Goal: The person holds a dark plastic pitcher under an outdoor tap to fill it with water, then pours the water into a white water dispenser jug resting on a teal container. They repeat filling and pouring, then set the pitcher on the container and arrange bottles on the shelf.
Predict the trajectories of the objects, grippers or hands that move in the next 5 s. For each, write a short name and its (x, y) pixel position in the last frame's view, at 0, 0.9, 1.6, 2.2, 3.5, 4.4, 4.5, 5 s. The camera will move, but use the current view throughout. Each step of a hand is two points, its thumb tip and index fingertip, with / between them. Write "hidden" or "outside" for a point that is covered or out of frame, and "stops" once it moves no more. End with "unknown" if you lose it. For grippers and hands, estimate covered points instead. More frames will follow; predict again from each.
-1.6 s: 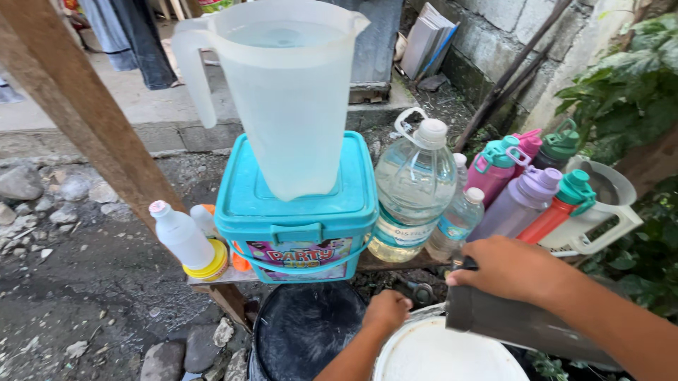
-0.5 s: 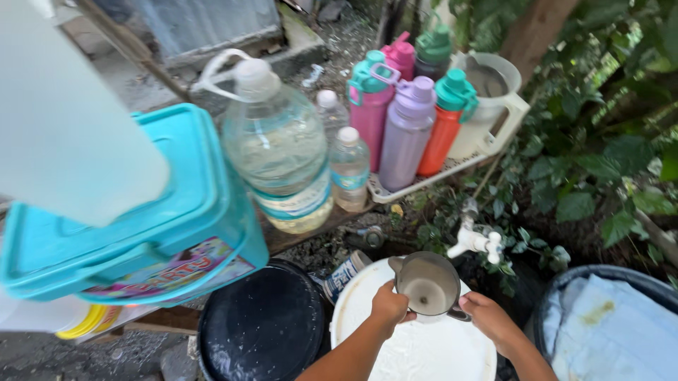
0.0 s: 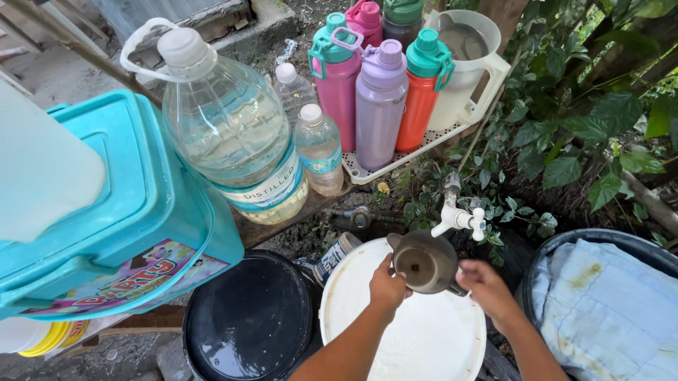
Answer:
dark plastic pitcher: (425, 264) (436, 265) (427, 268) (431, 243) stops
large translucent white jug: (32, 169) (32, 169) (32, 169) (32, 169) (32, 169) outside outside outside
left hand: (402, 273)/(390, 254) (405, 259)/(408, 242) (396, 258)/(396, 251) (405, 237)/(395, 231) (150, 158)/(64, 130) outside outside outside
right hand: (456, 270)/(456, 261) (471, 238)/(476, 222) (477, 239)/(470, 212) (481, 237)/(466, 213) (314, 142)/(309, 117) (58, 164)/(74, 103) (49, 162)/(67, 101) (42, 161)/(72, 104)

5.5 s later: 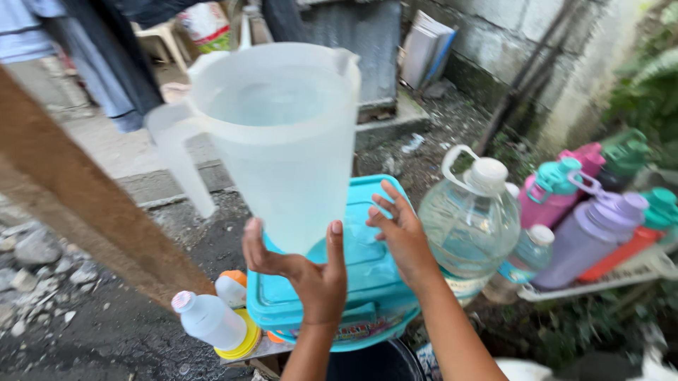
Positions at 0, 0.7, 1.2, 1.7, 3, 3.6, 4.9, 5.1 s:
left hand: (341, 227)/(257, 224) outside/(651, 361) outside outside/(574, 365) outside/(578, 355) stops
right hand: (373, 211)/(384, 184) outside outside outside outside outside outside outside

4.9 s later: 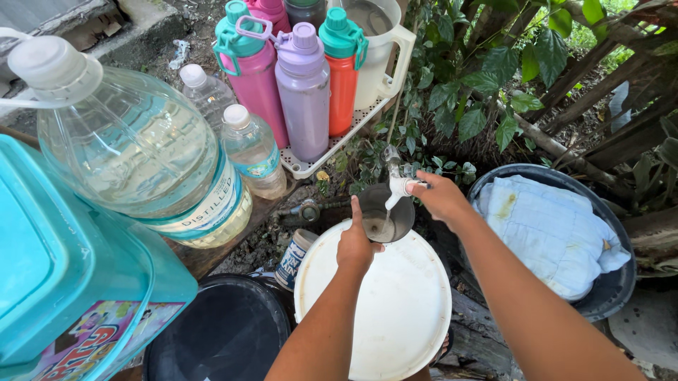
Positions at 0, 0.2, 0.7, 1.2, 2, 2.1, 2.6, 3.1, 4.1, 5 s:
right hand: (410, 187)/(418, 174) (412, 191)/(416, 175) (415, 190)/(413, 177) (409, 187)/(406, 171) (427, 189)/(402, 171) (429, 190)/(403, 172) (429, 189)/(403, 172) (401, 221)/(431, 193) (409, 229)/(413, 193) (407, 223)/(418, 193)

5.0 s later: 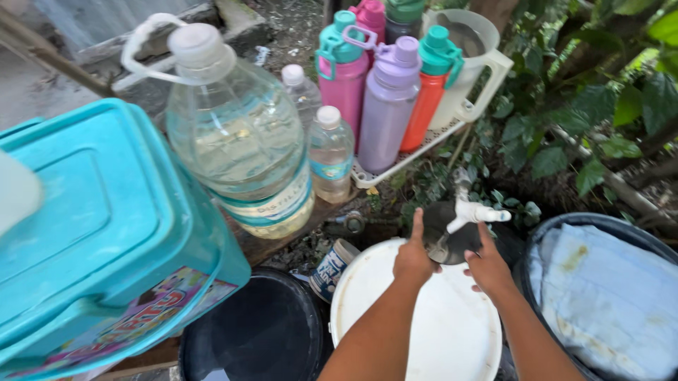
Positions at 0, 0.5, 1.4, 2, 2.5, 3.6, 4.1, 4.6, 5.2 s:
right hand: (466, 254)/(482, 225) (471, 253)/(481, 226) (490, 218)/(490, 205) (485, 219)/(490, 204) (487, 204)/(485, 219) (467, 260)/(486, 235) stops

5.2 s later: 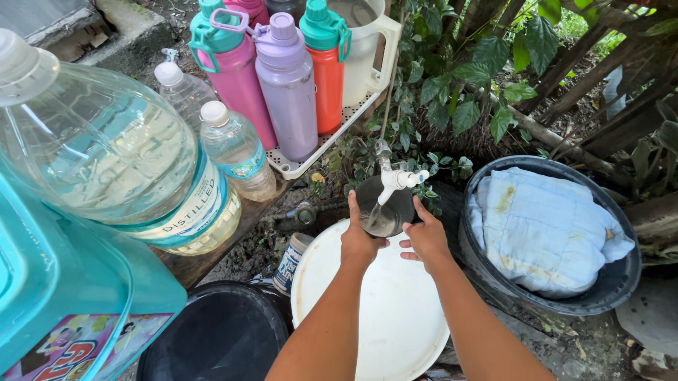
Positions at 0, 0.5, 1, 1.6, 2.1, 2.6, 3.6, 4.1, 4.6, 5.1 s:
left hand: (386, 247)/(350, 193) (387, 248)/(351, 193) (388, 247)/(351, 192) (388, 247)/(351, 192) (388, 248)/(351, 193) (387, 248)/(350, 193) (388, 247)/(351, 192) (388, 245)/(341, 196) (382, 249)/(347, 207) (473, 261)/(487, 264)
right hand: (405, 228)/(416, 199) (405, 227)/(416, 199) (406, 227)/(417, 199) (407, 226)/(416, 199) (406, 227)/(416, 199) (406, 227)/(415, 200) (407, 224)/(417, 197) (416, 227)/(438, 209) (420, 199)/(433, 170) (416, 191)/(411, 174)

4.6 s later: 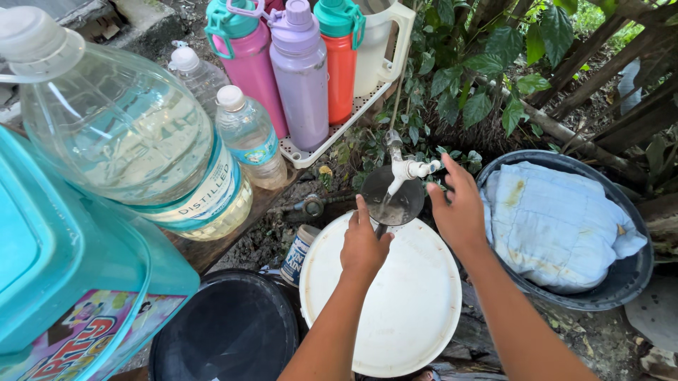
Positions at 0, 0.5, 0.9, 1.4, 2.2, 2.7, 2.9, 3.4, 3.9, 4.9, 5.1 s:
white plastic tap handle: (428, 167) (420, 168) (418, 169) (420, 171) stops
left hand: (392, 238)/(357, 196) (489, 242)/(502, 245) (574, 367)/(596, 355) (397, 210)/(376, 177) (401, 243)/(365, 176) (402, 235)/(360, 172) stops
right hand: (432, 188)/(445, 159) (427, 181)/(422, 163) (428, 178)/(421, 164) (423, 176)/(421, 167) (423, 180)/(422, 167) stops

